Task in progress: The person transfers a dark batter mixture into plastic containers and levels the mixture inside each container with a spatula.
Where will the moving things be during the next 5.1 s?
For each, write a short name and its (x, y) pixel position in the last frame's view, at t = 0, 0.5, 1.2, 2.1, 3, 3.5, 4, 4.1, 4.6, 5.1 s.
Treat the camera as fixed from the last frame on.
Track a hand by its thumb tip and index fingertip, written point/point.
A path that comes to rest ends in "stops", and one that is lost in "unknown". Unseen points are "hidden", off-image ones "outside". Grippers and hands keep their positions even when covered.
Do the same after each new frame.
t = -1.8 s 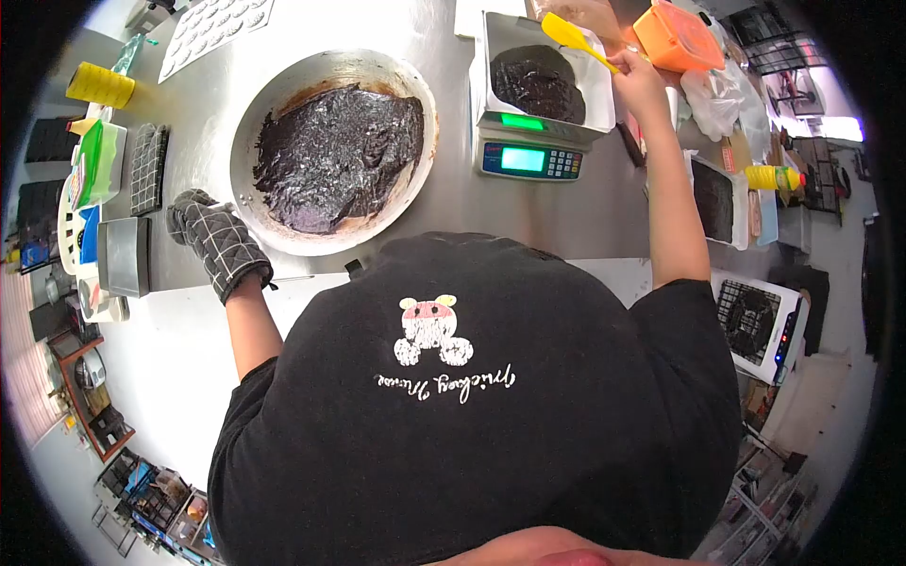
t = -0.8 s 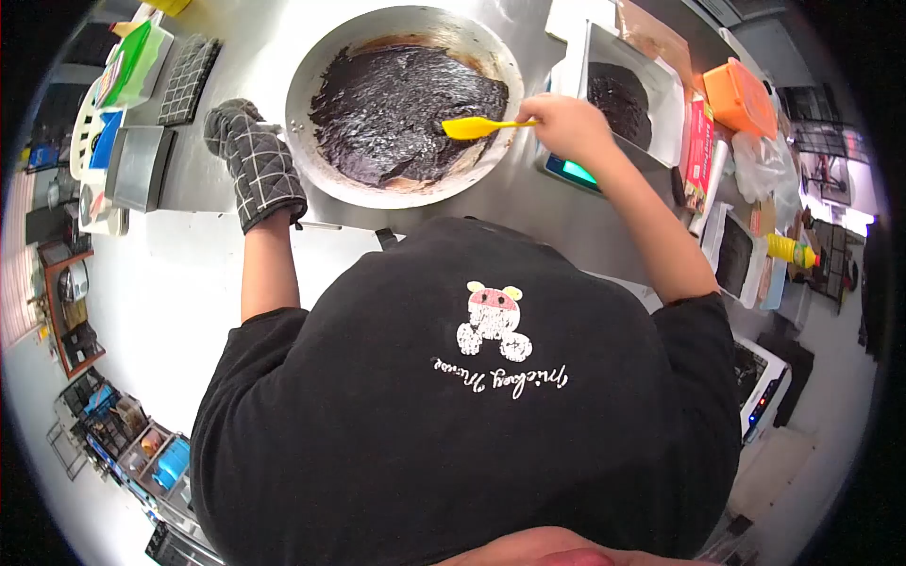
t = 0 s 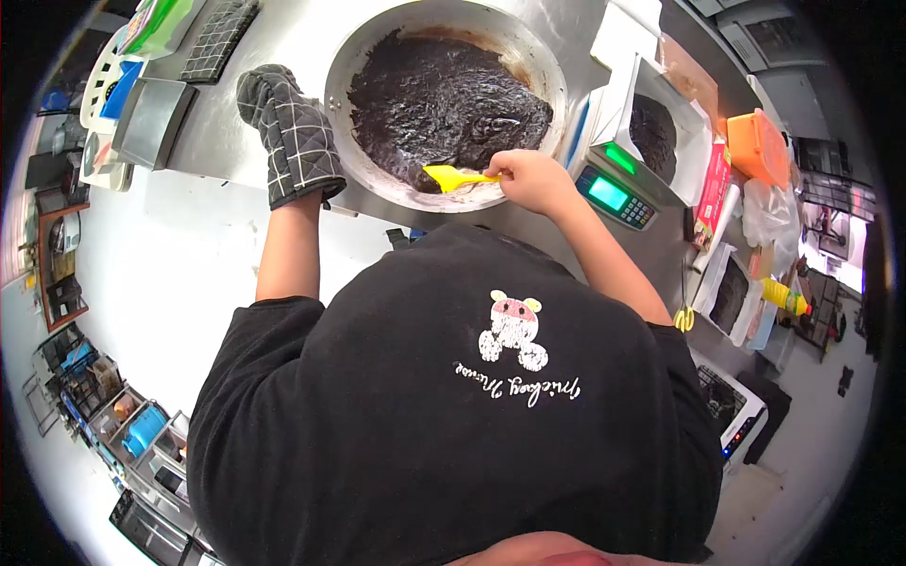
yellow spatula: (460, 178) (618, 91) (695, 124) (682, 122) (657, 113) (678, 120) (686, 128) (687, 130) (671, 137) (687, 153)
left hand: (303, 95)/(286, 75) (330, 78)/(332, 78) (348, 86)/(351, 85) (324, 93)/(328, 94) (302, 106)/(308, 102) (306, 93)/(319, 90) (310, 98)/(321, 96) stops
right hand: (507, 177)/(494, 173) (656, 132)/(644, 116) (719, 167)/(712, 150) (710, 148)/(702, 138) (681, 138)/(674, 128) (701, 148)/(694, 136) (715, 157)/(705, 143) (718, 158)/(709, 146) (698, 160)/(691, 151) (715, 174)/(707, 166)

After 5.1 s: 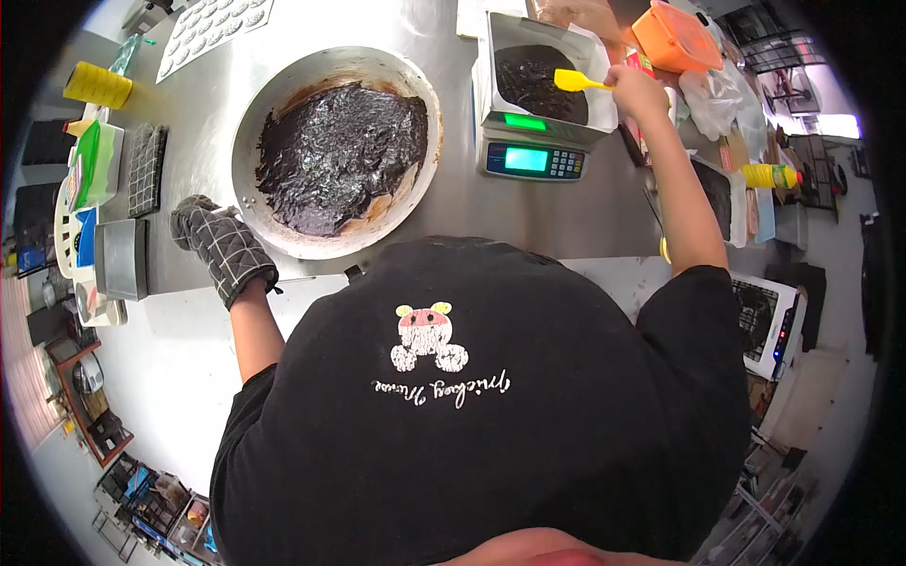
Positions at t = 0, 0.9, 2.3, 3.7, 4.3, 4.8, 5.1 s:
yellow spatula: (582, 82) (550, 76) (561, 88) (579, 61) (567, 82) (555, 87) (559, 79)
right hand: (620, 88)/(609, 84) (585, 93)/(577, 85) (598, 94)/(592, 91) (623, 79)/(612, 70) (607, 79)/(598, 79) (595, 86)/(586, 85) (596, 85)/(588, 83)

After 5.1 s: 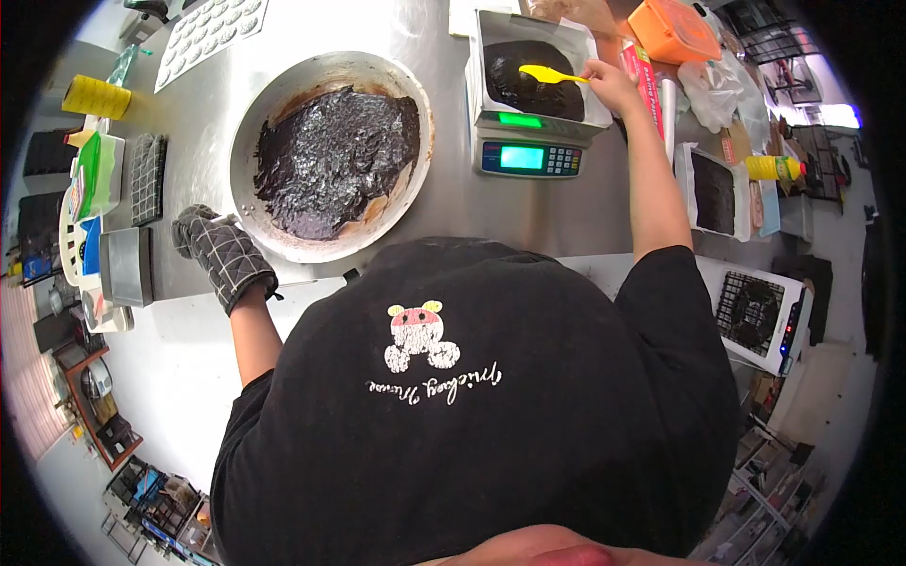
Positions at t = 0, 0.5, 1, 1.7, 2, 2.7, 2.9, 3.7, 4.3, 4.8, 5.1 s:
yellow spatula: (552, 75) (586, 44) (596, 45) (396, 151) (417, 96) (379, 210) (351, 209) (362, 144) (382, 186) (390, 199) (402, 208)
right hand: (590, 80)/(582, 78) (622, 63)/(613, 60) (628, 71)/(618, 65) (426, 136)/(415, 140) (445, 85)/(436, 87) (394, 210)/(393, 209) (360, 210)/(360, 209) (384, 152)/(382, 149) (399, 215)/(390, 193) (435, 228)/(426, 190) (556, 205)/(552, 163)

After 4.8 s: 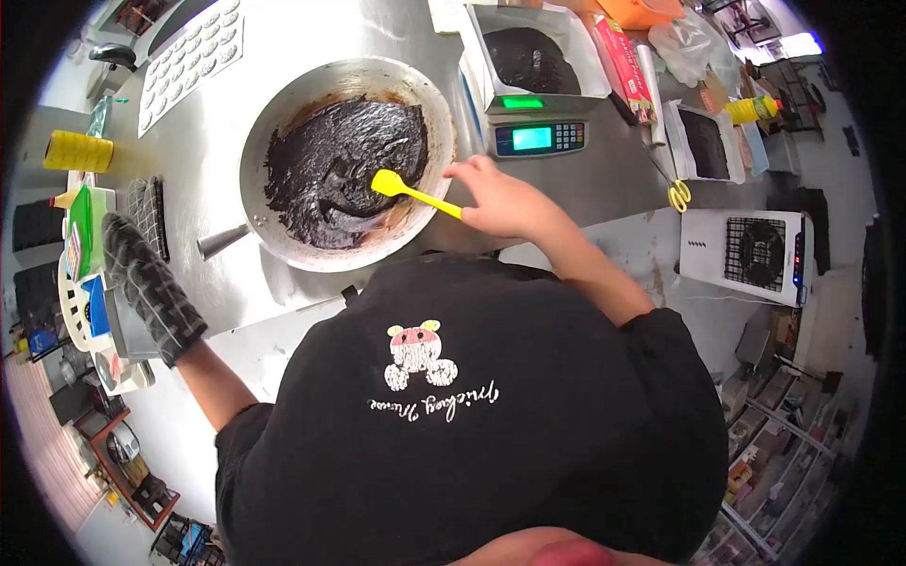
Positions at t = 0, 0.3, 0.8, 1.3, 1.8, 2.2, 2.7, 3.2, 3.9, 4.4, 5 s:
yellow spatula: (413, 194) (427, 201) (427, 201) (427, 201) (427, 201) (427, 201) (427, 201) (427, 201) (394, 192) (500, 132) (562, 182)
square paper-lined tin of batter: (535, 57) (535, 57) (535, 57) (540, 56) (541, 55) (555, 70) (611, 191) (576, 200) (578, 206) (578, 206) (595, 196)
left hand: (176, 282)/(173, 274) (201, 263)/(196, 256) unknown
right hand: (471, 211)/(453, 176) (581, 169)/(568, 132) (648, 110)/(638, 83) (588, 53)/(590, 46) (596, 60)/(598, 30) (603, 85)/(613, 51) (659, 201)/(668, 150) (631, 196)/(634, 146) (448, 223)/(422, 194) (575, 175)/(538, 146) (614, 202)/(593, 191)

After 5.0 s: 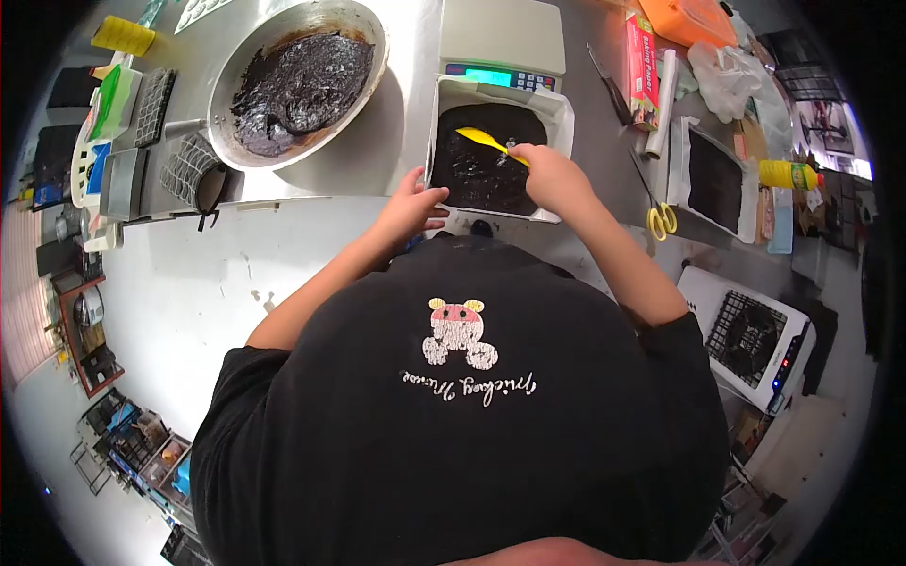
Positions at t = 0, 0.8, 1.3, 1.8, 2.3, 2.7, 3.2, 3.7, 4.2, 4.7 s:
yellow spatula: (490, 141) (479, 188) (471, 115) (501, 135) (517, 148) (503, 166) (502, 185) (539, 176) (545, 191) (553, 179)
left hand: (446, 192)/(421, 171) (435, 203)/(430, 173) (434, 206)/(435, 174) (419, 189)/(409, 152) (445, 199)/(441, 197) (438, 201)/(432, 202) (455, 218)/(432, 217) stops
right hand: (535, 172)/(516, 156) (536, 188)/(512, 186) (524, 112)/(506, 115) (555, 159)/(531, 145) (566, 174)/(552, 163) (554, 182)/(534, 173) (556, 177)/(537, 176) (584, 168)/(573, 167) (587, 171)/(575, 175) (596, 170)/(586, 169)

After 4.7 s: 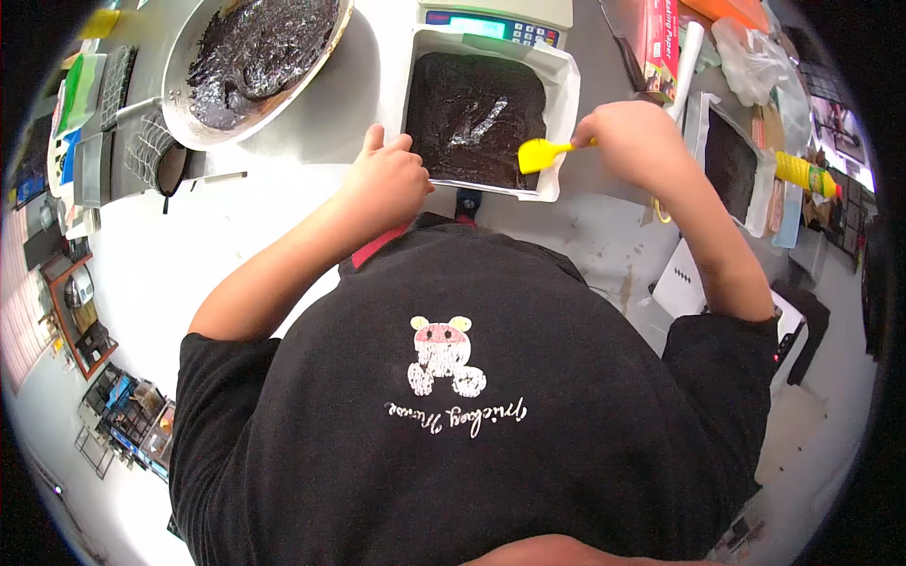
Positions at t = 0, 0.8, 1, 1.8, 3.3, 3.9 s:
yellow spatula: (549, 151) (523, 165) (528, 149) (518, 106) (514, 101) (507, 123)
square paper-lined tin of batter: (486, 115) (482, 113) (489, 118) (498, 129) stops
left hand: (426, 189)/(405, 192) (400, 194)/(405, 191) (413, 210)/(425, 204) (484, 75)/(503, 40) (501, 58)/(493, 51) (501, 57)/(493, 50)
right hand: (604, 149)/(591, 145) (487, 205)/(509, 193) (482, 168)/(486, 174) (477, 139)/(489, 139) (520, 156)/(521, 130) (492, 171)/(503, 156)

